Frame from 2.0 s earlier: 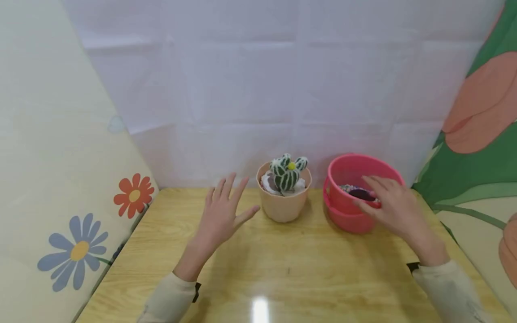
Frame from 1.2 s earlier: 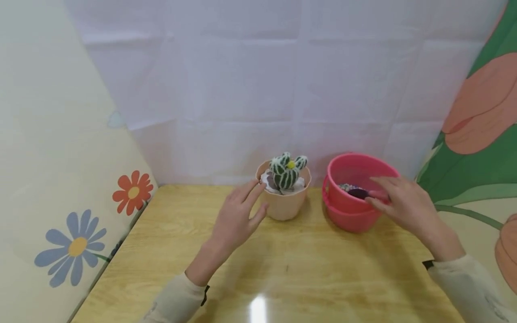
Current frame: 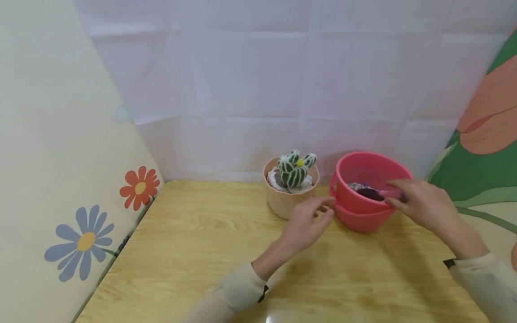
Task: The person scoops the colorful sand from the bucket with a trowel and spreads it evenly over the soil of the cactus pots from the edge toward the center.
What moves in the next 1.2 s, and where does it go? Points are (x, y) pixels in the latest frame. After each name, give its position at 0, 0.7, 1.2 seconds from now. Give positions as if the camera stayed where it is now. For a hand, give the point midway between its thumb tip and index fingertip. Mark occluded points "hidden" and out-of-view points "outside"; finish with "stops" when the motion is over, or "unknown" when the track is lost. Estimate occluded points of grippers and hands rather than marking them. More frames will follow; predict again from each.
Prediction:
left hand: (317, 205) (324, 198) (326, 187)

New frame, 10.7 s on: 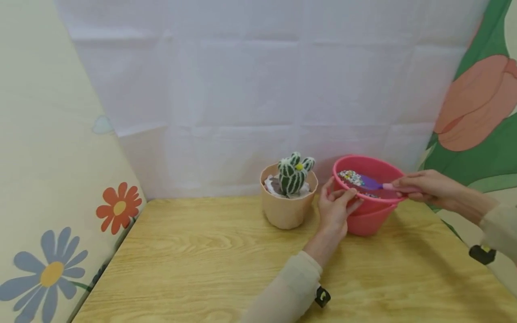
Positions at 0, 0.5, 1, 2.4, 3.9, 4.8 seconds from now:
purple trowel with pink handle: (378, 186) (388, 177) (390, 178) (375, 178) (336, 171) (327, 170)
left hand: (326, 181) (326, 181) (326, 181) (321, 194) (252, 186) (252, 186)
right hand: (373, 183) (386, 177) (388, 178) (371, 179) (328, 174) (316, 173)

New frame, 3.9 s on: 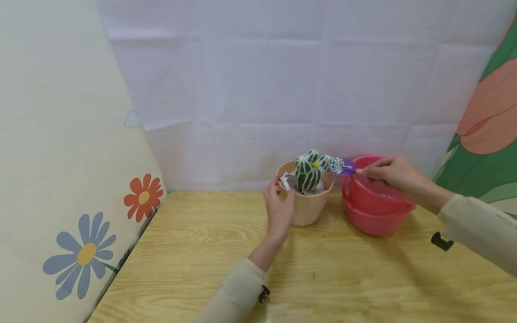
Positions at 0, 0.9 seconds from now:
right hand: (344, 172) (332, 171)

